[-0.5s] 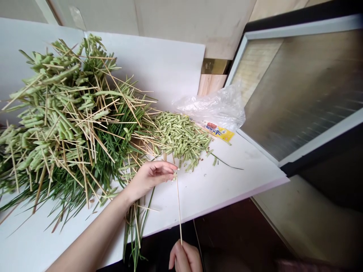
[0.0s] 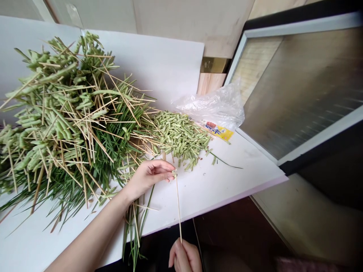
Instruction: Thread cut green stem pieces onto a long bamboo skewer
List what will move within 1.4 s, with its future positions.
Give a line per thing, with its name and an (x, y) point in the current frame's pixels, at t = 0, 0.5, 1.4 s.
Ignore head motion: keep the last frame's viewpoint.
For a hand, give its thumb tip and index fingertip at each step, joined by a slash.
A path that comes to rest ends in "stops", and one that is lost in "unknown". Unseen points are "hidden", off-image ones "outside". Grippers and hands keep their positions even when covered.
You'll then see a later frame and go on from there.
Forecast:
long bamboo skewer: hidden (181, 207) (189, 203)
cut green stem piece: (175, 173) (178, 176) (184, 187)
left hand: (174, 176)/(175, 170) (175, 173)/(175, 170) (182, 192)/(182, 186)

